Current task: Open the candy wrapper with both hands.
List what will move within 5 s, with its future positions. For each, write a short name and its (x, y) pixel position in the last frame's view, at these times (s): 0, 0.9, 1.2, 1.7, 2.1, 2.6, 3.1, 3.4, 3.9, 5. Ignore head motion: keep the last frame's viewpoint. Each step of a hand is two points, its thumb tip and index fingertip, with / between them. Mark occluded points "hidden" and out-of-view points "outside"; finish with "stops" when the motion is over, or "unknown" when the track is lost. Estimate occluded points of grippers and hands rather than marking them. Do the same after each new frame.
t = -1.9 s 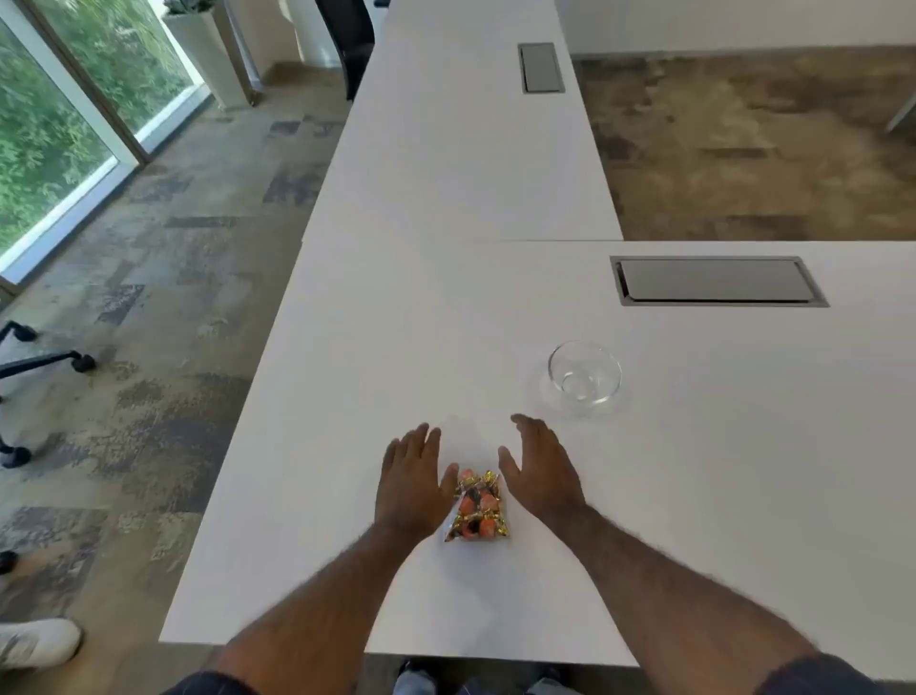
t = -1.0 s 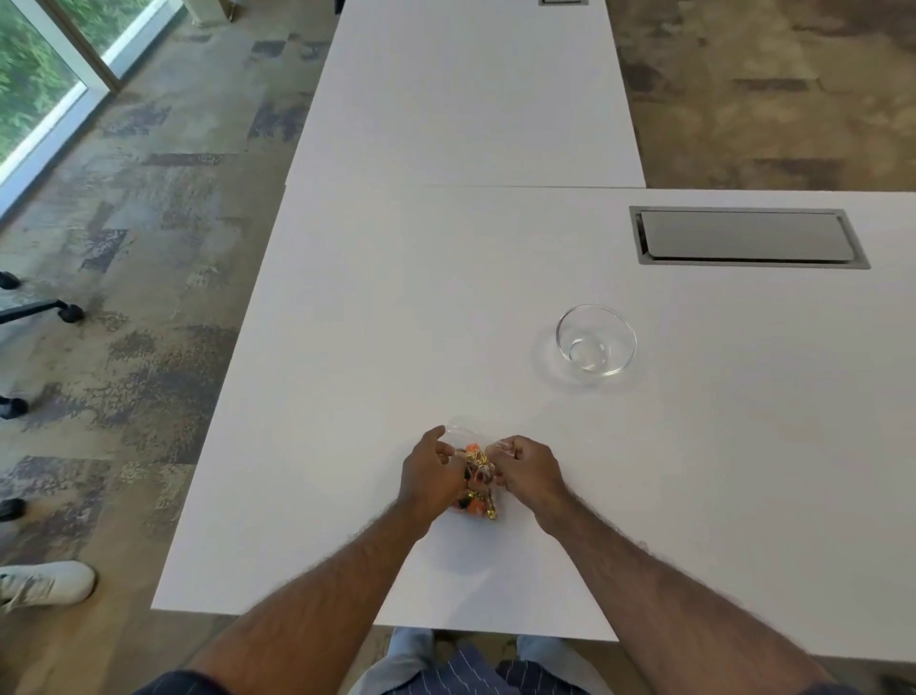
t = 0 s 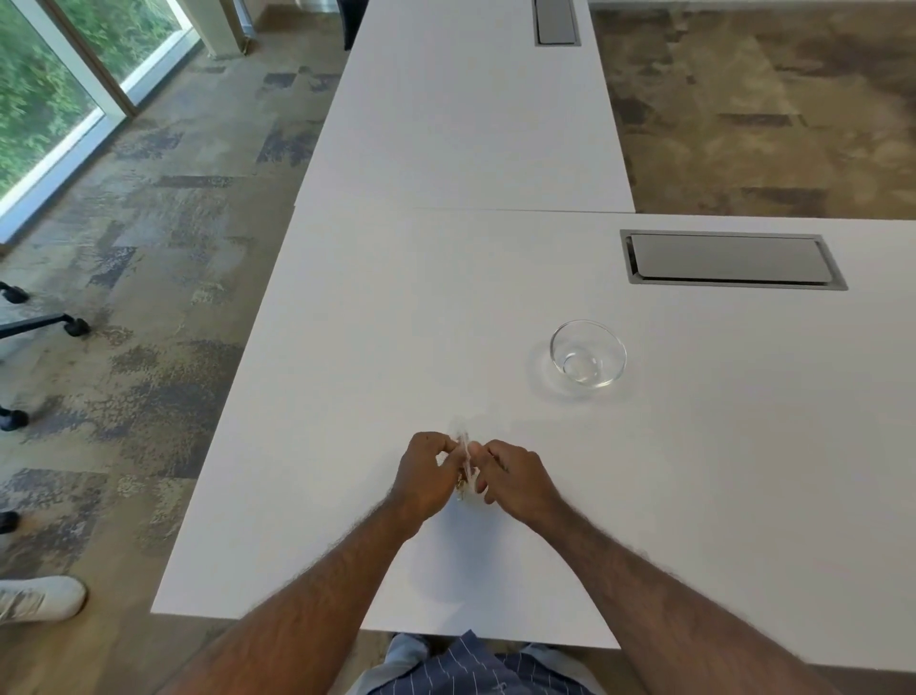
clear plastic wrapper bag: (467, 467) (469, 473) (467, 475) (468, 478) (467, 480) (472, 477) (472, 483) (470, 489) (467, 510) (469, 486)
orange and gold candies: (464, 479) (466, 458) (464, 462) (466, 474) (465, 475) (469, 472) (471, 476) hidden hidden (471, 477)
left hand: (462, 446)/(463, 457) (473, 480)/(465, 476) (468, 475)/(462, 491) (456, 483)/(468, 492) (456, 485)/(459, 495) (455, 483)/(451, 503) (458, 488)/(458, 499) (452, 475)/(459, 485) (463, 485)/(461, 497) (451, 479)/(456, 485)
right hand: (472, 444)/(478, 475) (477, 460)/(487, 481) (473, 460)/(477, 481) (456, 478)/(473, 489) (474, 481)/(481, 488) (479, 479)/(491, 500) (483, 486)/(494, 505) (480, 484)/(482, 496) (471, 464)/(480, 494) (462, 482)/(476, 500)

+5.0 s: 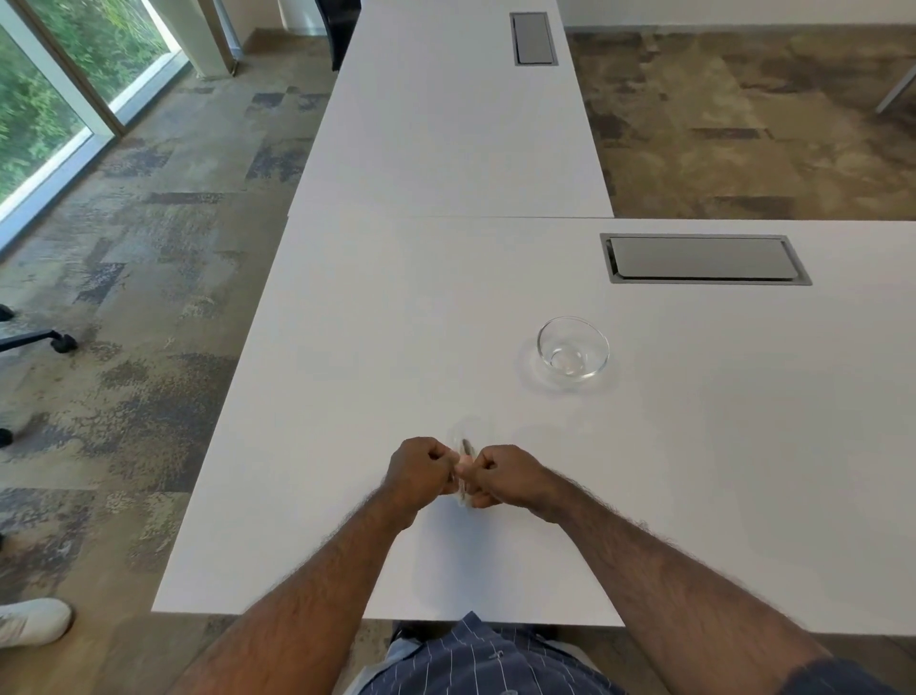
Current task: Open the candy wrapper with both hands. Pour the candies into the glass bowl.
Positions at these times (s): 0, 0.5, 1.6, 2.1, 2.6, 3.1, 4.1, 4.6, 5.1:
clear plastic wrapper bag: (464, 470) (464, 466) (464, 474) (463, 476) (467, 471) (467, 468) (531, 421) (603, 366) (614, 343)
orange and gold candies: (465, 461) (464, 457) hidden hidden (465, 468) (466, 468) (529, 417) (599, 374) (622, 360)
left hand: (447, 466)/(451, 472) (452, 476)/(456, 486) (456, 468)/(458, 478) (466, 475)/(459, 482) (451, 475)/(450, 478) (457, 456)/(452, 459) (515, 385)/(519, 386) (544, 326)/(547, 331) (547, 365)/(543, 342)
right hand: (457, 467)/(471, 485) (477, 474)/(476, 493) (477, 457)/(480, 474) (466, 464)/(472, 477) (477, 459)/(481, 473) (474, 460)/(487, 462) (525, 424)/(505, 422) (601, 375)/(583, 370) (639, 351)/(634, 347)

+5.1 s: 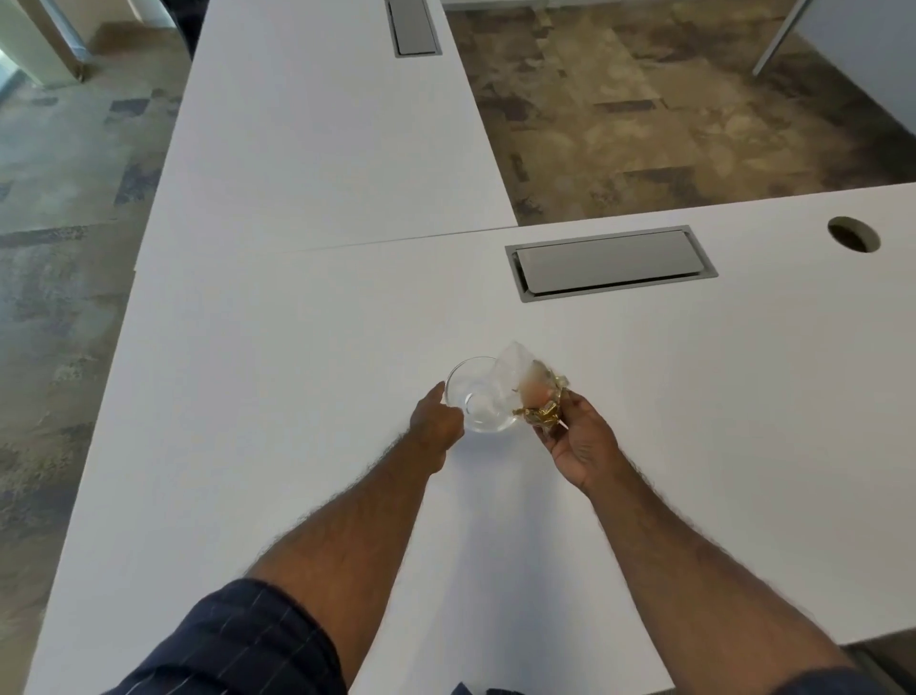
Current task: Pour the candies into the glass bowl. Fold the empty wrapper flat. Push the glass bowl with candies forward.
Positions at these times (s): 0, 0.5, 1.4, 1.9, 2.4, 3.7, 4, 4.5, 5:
clear plastic wrapper bag: (527, 385) (514, 392) (500, 379) (505, 374) (399, 461) (376, 563) (396, 563) stops
orange and gold candies: (541, 397) (517, 394) (483, 403) stops
left hand: (458, 422)/(453, 390) (460, 417)/(455, 383) (457, 417)/(456, 386) (455, 423)/(433, 407) (356, 454)/(381, 459) (380, 575)/(363, 526) (379, 564)/(362, 512) (392, 383)/(426, 376) (437, 374)/(465, 369)
right hand: (554, 392)/(549, 387) (543, 380)/(535, 380) (518, 343)/(510, 352) (544, 359)/(530, 360) (426, 488)/(432, 484) (390, 577)/(398, 522) (394, 565)/(398, 503) (551, 381)/(543, 368) (519, 376)/(498, 372)

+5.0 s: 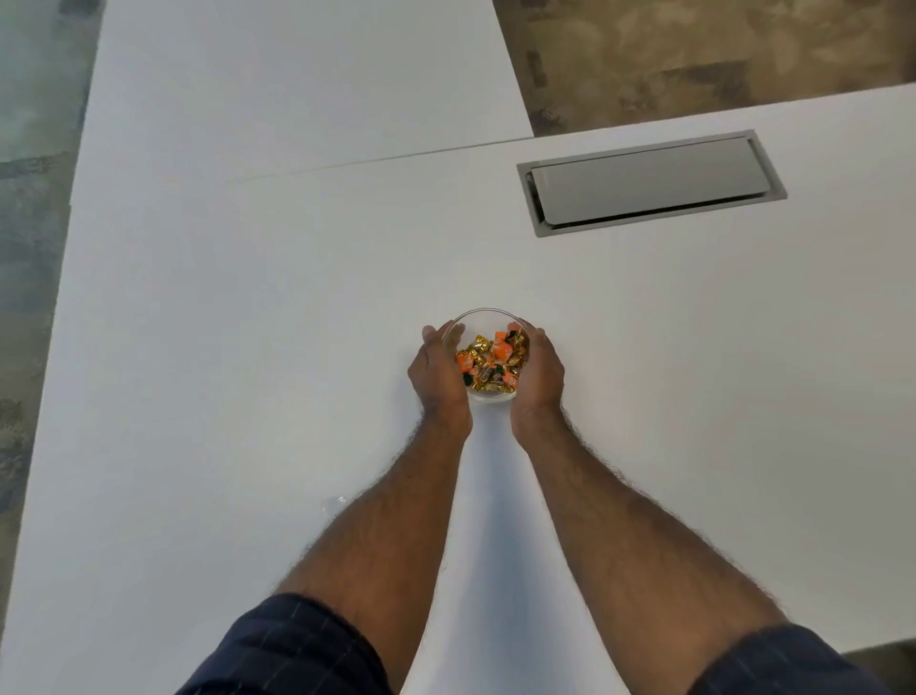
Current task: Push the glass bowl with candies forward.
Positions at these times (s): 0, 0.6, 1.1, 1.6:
orange and gold candies: (492, 361) (604, 299) (712, 300) (722, 307)
small glass bowl: (490, 354) (603, 289) (712, 292) (723, 297)
left hand: (430, 331)/(464, 325) (553, 263)/(574, 265) (669, 253)/(690, 260) (686, 259)/(699, 268)
right hand: (531, 332)/(505, 327) (644, 267)/(622, 263) (759, 278)/(734, 273) (775, 286)/(745, 284)

